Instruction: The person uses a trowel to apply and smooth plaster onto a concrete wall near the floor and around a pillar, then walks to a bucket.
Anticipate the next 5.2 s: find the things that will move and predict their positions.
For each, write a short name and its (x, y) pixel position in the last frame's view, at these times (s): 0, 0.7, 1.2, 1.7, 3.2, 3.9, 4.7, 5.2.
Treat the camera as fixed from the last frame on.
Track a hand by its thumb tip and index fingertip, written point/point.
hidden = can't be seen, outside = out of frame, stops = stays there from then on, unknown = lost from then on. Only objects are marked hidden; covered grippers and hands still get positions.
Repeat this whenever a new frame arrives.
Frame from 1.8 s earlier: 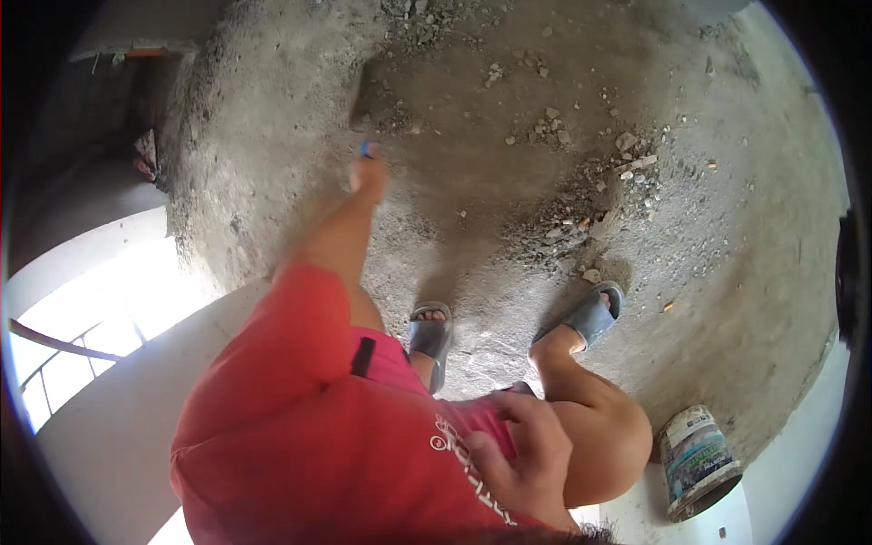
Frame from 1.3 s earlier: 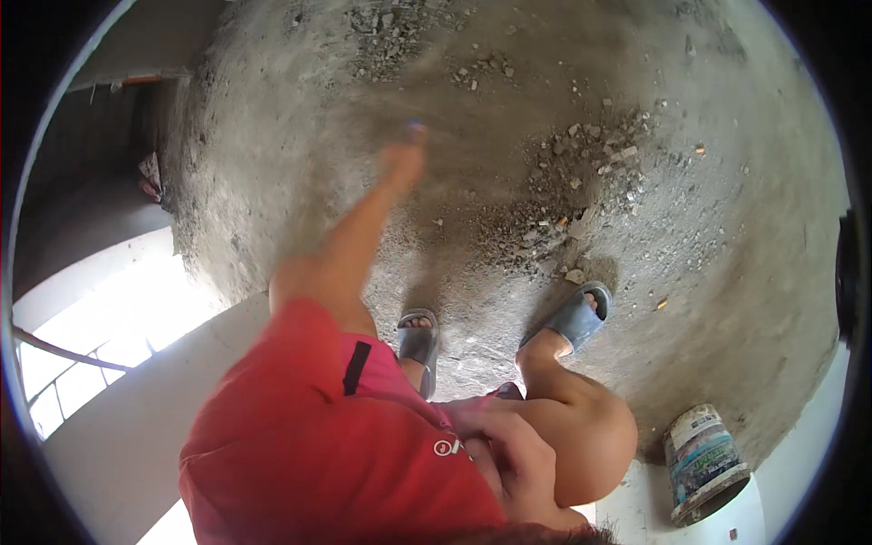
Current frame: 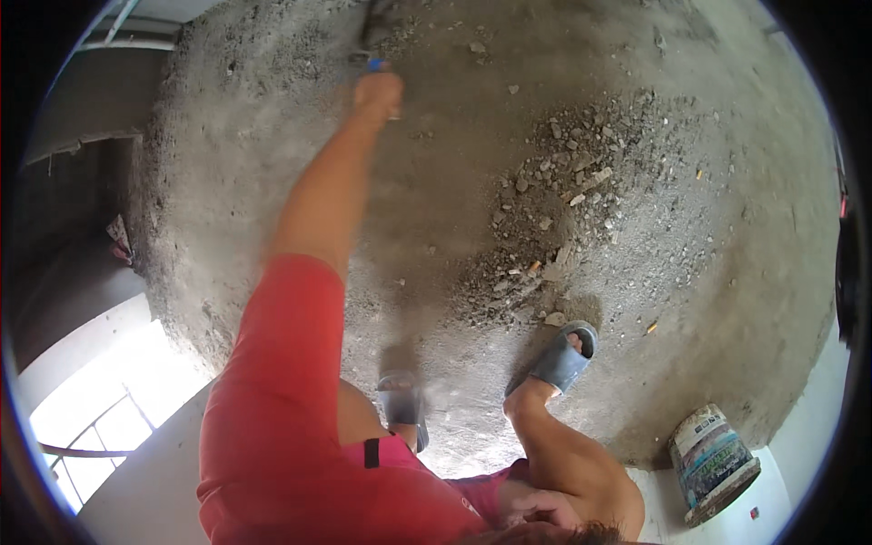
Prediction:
blue-handled trowel: (372, 37) (304, 90) (370, 97) (481, 172) (733, 501) hidden hidden hidden
dirty white plastic bucket: (713, 463) (713, 463) (713, 463) (713, 463) (713, 463) (713, 463) (713, 463) (688, 493)
left hand: (391, 74)/(397, 96) (342, 118)/(352, 127) (375, 142)/(381, 167) (481, 230)/(482, 256) outside unknown
right hand: (491, 513)/(500, 495) outside/(483, 531) (463, 535)/(471, 502) (451, 538)/(473, 501) outside (694, 544)/(683, 542) (719, 456)/(722, 440) (697, 474)/(698, 466)

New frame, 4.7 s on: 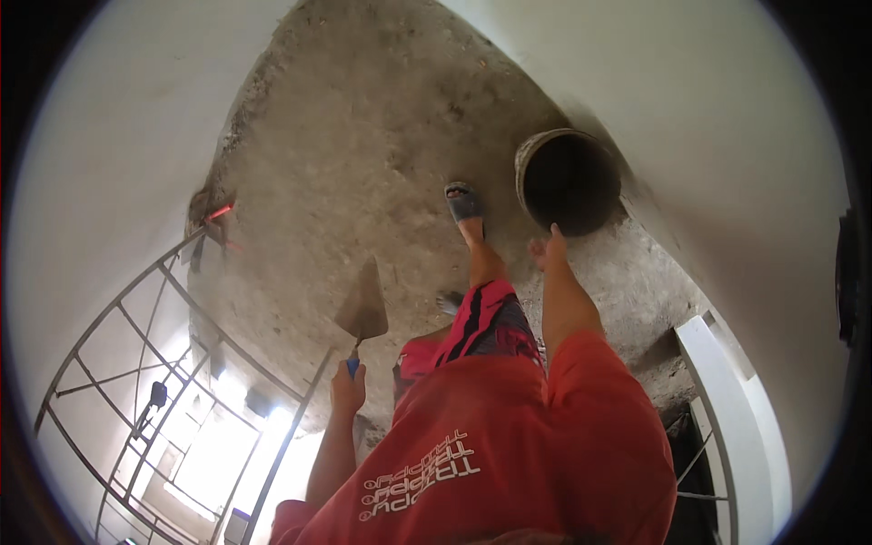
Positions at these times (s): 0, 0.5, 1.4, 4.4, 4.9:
blue-handled trowel: (361, 319) (380, 274) (327, 361) (380, 228) (406, 248)
dirty white plastic bucket: (567, 183) (586, 170) (296, 237) (281, 324) (281, 324)
left hand: (362, 364)/(352, 363) (375, 313)/(372, 317) (342, 375)/(349, 379) (343, 226)/(342, 203) (328, 249)/(331, 228)
right hand: (553, 224)/(545, 231) (578, 229)/(573, 226) (321, 231)/(329, 215) unknown

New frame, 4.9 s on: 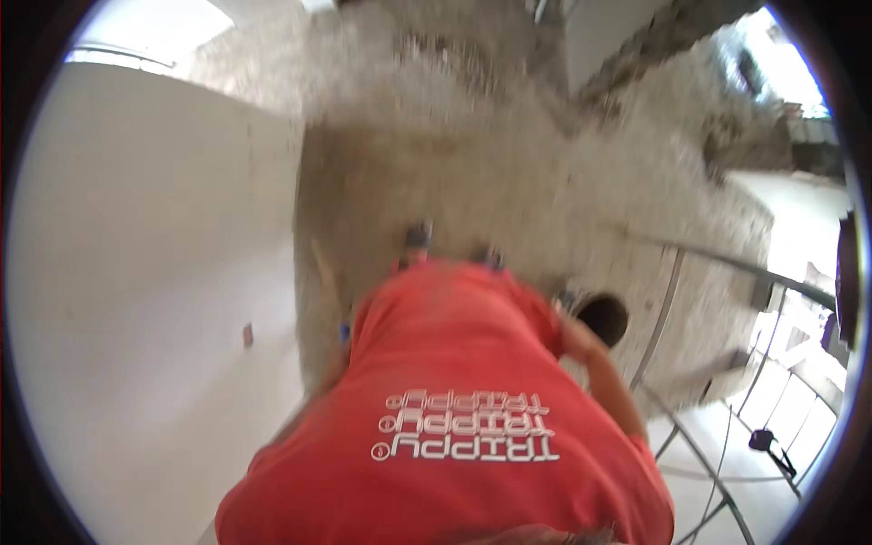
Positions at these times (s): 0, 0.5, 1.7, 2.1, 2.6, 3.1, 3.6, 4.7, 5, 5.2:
blue-handled trowel: (331, 293) (321, 243) (497, 270) (499, 270) (499, 252) (511, 263) (477, 260) (432, 197) (435, 183) (433, 177)
left hand: (360, 337)/(358, 339) (315, 308)/(315, 306) (430, 328)/(434, 303) (439, 322)/(439, 296) (439, 309)/(441, 285) (450, 318)/(453, 291) (405, 322)/(410, 292) (432, 261)/(426, 256) (434, 253)/(427, 248) (430, 251)/(427, 246)
right hand: (553, 310)/(542, 323) (560, 387)/(540, 418) (475, 308)/(474, 326) (483, 310)/(479, 321) (485, 303)/(483, 312) (488, 295)/(480, 308) (495, 340)/(493, 343) (424, 351)/(431, 344) (444, 306)/(454, 296) (428, 298)/(435, 284)

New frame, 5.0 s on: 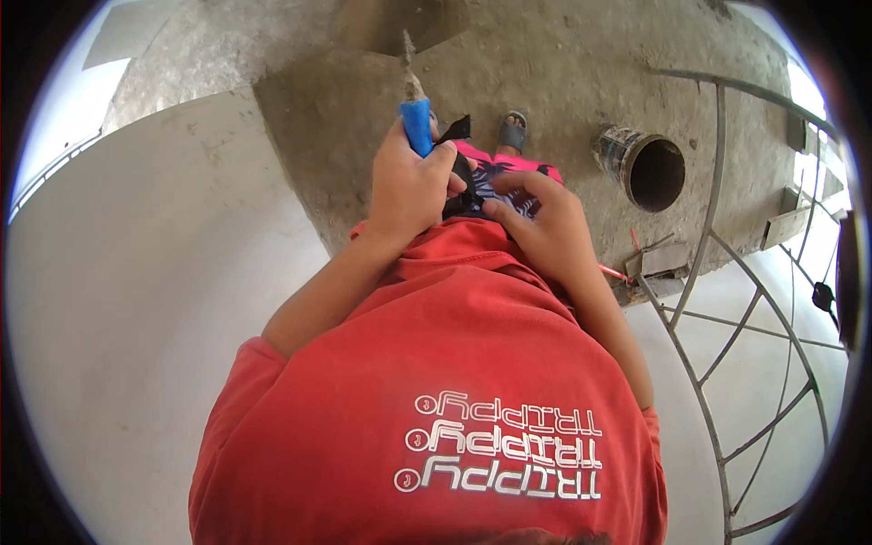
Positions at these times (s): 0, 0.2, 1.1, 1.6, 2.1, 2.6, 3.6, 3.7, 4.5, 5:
blue-handled trowel: (407, 44) (400, 36) (391, 42) (397, 26) (451, 48) (504, 59) (523, 53) (522, 53) (480, 70) (478, 79)
left hand: (450, 138)/(437, 135) (443, 137)/(435, 132) (439, 134)/(427, 127) (440, 117)/(432, 114) (456, 172)/(439, 136) (465, 188)/(458, 141) (467, 201)/(450, 154) (466, 203)/(451, 154) (446, 201)/(435, 156) (450, 204)/(441, 163)
right hand: (492, 208)/(500, 186) (466, 203)/(467, 177) (490, 202)/(484, 202) (465, 183)/(460, 188) (480, 179)/(477, 186) (483, 178)/(479, 186) (496, 163)/(495, 184) (499, 159)/(496, 181) (501, 150)/(494, 170) (486, 161)/(481, 180)

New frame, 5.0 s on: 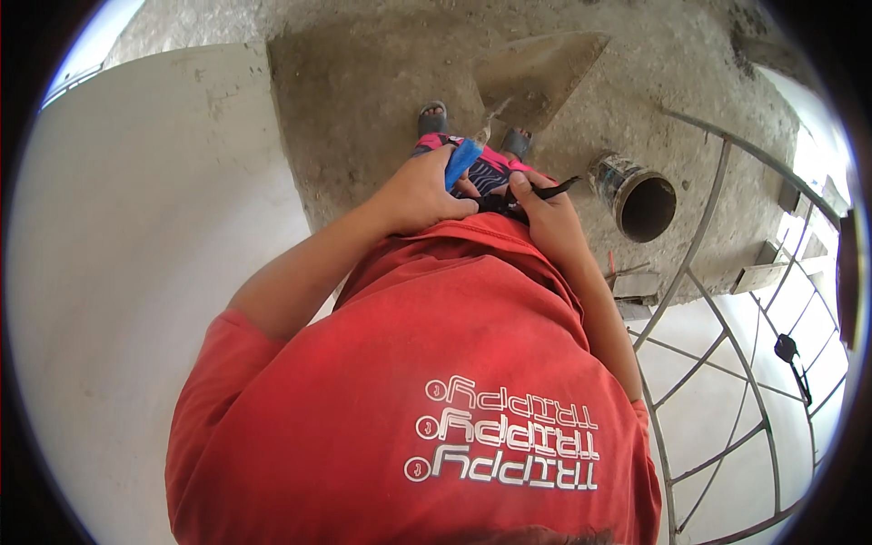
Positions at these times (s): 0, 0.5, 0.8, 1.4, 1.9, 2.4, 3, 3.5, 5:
blue-handled trowel: (525, 94) (519, 97) (505, 95) (513, 81) (509, 78) (508, 72) (505, 76) (505, 79) (576, 102)
left hand: (472, 207)/(468, 164) (479, 207)/(464, 179) (474, 198)/(462, 169) (497, 174)/(472, 160) (493, 190)/(481, 152) (489, 183)/(476, 155) (485, 183)/(475, 157) (485, 183)/(476, 158) (525, 205)/(520, 174)
right hand: (514, 173)/(503, 189) (509, 163)/(505, 180) (560, 157)/(543, 171) (489, 200)/(497, 184) (498, 187)/(502, 172) (505, 195)/(516, 184) (507, 201)/(510, 186) (513, 204)/(516, 192) (519, 151)/(521, 175)

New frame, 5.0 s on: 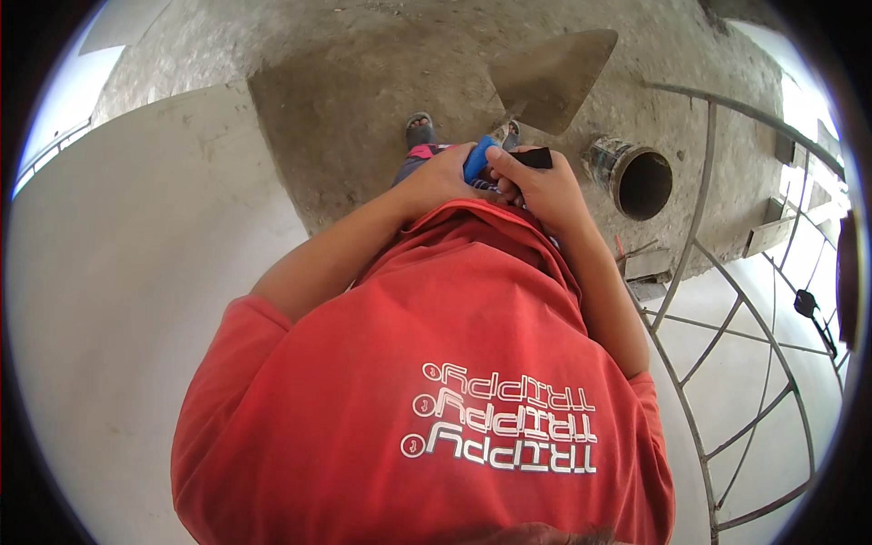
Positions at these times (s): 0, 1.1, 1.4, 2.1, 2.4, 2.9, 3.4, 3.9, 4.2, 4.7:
blue-handled trowel: (541, 93) (454, 66) (440, 64) (436, 63) (432, 65) (432, 64) (450, 72) (452, 81) (430, 91) (403, 107)
left hand: (507, 204)/(499, 174) (469, 164)/(457, 158) (462, 160)/(449, 154) (459, 154)/(444, 151) (459, 154)/(444, 148) (458, 160)/(447, 145) (471, 159)/(452, 157) (459, 159)/(447, 153) (439, 147)/(435, 152) (430, 146)/(426, 160)
right hand: (492, 152)/(499, 175) (500, 209)/(511, 190) (503, 209)/(515, 190) (501, 204)/(512, 184) (501, 203)/(517, 187) (502, 203)/(516, 190) (509, 209)/(513, 187) (576, 175)/(552, 175) (558, 152)/(534, 158) (487, 197)/(503, 205)

